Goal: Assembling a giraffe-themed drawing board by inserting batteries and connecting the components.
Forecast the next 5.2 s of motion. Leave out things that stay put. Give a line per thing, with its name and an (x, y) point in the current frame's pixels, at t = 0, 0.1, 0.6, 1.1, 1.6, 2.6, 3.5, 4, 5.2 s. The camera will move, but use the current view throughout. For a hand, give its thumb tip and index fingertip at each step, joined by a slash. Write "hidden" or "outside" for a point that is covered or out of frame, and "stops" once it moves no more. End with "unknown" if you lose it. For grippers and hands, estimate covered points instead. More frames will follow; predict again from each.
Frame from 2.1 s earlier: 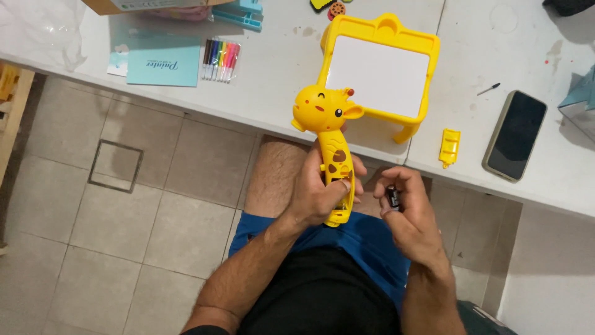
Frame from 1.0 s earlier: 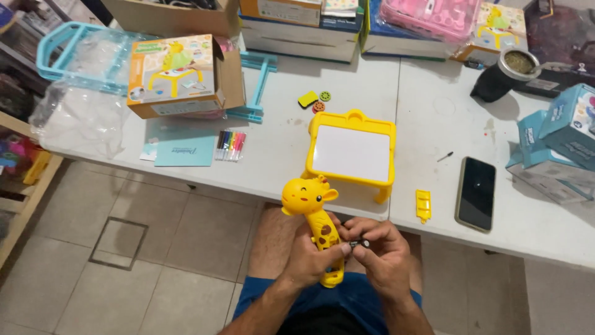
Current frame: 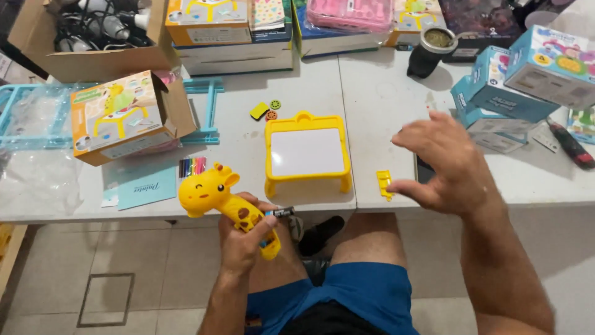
yellow giraffe projector: (232, 206) (226, 194) (250, 132) (50, 149) (272, 185) (277, 222) (179, 203) (191, 213) (197, 210)
black and blue AA battery: (279, 213) (281, 200) (313, 145) (137, 147) (315, 202) (314, 224) (224, 202) (233, 204) (233, 202)
left hand: (273, 217)/(257, 202) (276, 208)/(258, 190) (305, 149)/(286, 132) (138, 151)/(107, 140) (307, 205)/(292, 183) (310, 234)/(292, 219) (228, 211)/(208, 197) (235, 212)/(215, 202) (235, 208)/(219, 200)
right hand: (387, 191)/(395, 143) (368, 173)/(385, 127) (334, 161)/(350, 94) unknown

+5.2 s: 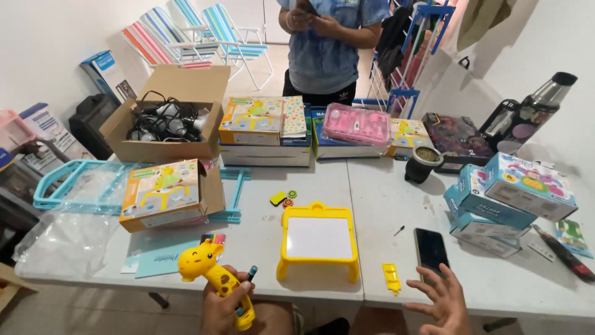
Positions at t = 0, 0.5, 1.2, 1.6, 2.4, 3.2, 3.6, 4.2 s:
yellow giraffe projector: (218, 277) (266, 296) (270, 301) (276, 294) (273, 283) (285, 282) (279, 278) (281, 296)
black and blue AA battery: (251, 274) (304, 301) (335, 310) (353, 292) (333, 312) (291, 314) (287, 311) (293, 332)
left hand: (252, 281)/(239, 271) (300, 307)/(290, 296) (288, 319)/(287, 305) (291, 312)/(290, 293) (271, 304)/(277, 279) (284, 308)/(286, 279) (281, 301)/(287, 277) (293, 326)/(292, 295)
right hand: (418, 323)/(438, 264) (418, 299)/(388, 269) (337, 311)/(344, 307) (357, 288)/(354, 273) (342, 312)/(332, 299) (286, 312)/(293, 301) (291, 325)/(287, 312) (372, 300)/(385, 281)

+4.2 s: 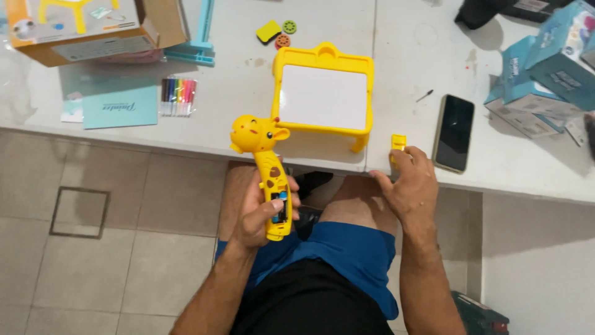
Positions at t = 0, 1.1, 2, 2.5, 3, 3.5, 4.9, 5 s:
yellow giraffe projector: (268, 167) (292, 171) (286, 166) (286, 171) (291, 173) (277, 163) (284, 170) (282, 168)
yellow battery cover: (398, 149) (296, 217) (297, 212) (296, 215) (299, 215) (292, 206) hidden hidden
left hand: (282, 202)/(282, 165) (284, 192)/(300, 171) (304, 204)/(299, 171) (305, 200)/(302, 172) (310, 204)/(303, 183) (296, 197)/(296, 155) (299, 190)/(304, 172) (294, 186)/(301, 172)
right hand: (373, 172)/(394, 153) (293, 212)/(289, 208) (294, 212)/(303, 188) (292, 222)/(301, 194) (292, 224)/(300, 189) (311, 208)/(321, 180) (297, 216)/(290, 195) (295, 215)/(287, 192)

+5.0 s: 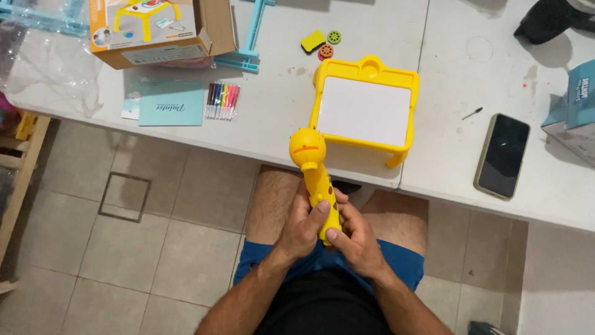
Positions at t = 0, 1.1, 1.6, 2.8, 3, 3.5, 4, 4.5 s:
yellow giraffe projector: (316, 181) (315, 192) (458, 33) (400, 52) (397, 62) (395, 57) (391, 56) (395, 53)
left hand: (328, 202)/(335, 187) (323, 209)/(342, 204) (341, 141)/(332, 97) (346, 145)/(338, 114) (346, 145)/(338, 114) (353, 55)/(355, 64) (355, 52)/(352, 72) (350, 54)/(351, 72)
right hand: (326, 230)/(319, 204) (323, 242)/(315, 219) (391, 76)/(406, 42) (372, 72)/(386, 39) (371, 76)/(381, 50) (373, 73)/(375, 45) (370, 66)/(380, 41) (371, 71)/(377, 41)

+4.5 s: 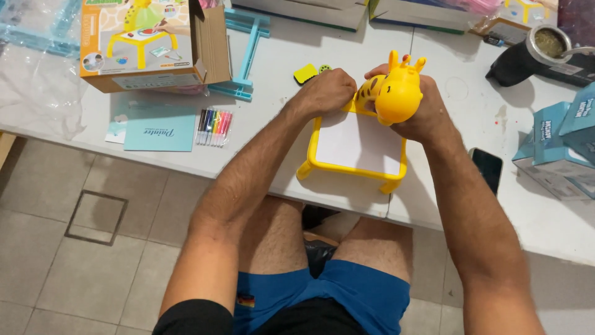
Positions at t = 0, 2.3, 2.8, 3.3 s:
black mate cup with metal straw: (531, 56) (535, 63) (465, 178) (482, 183)
right hand: (365, 108)/(371, 81) (484, 87)/(540, 61) (421, 177)/(452, 163) (426, 194)/(472, 173)

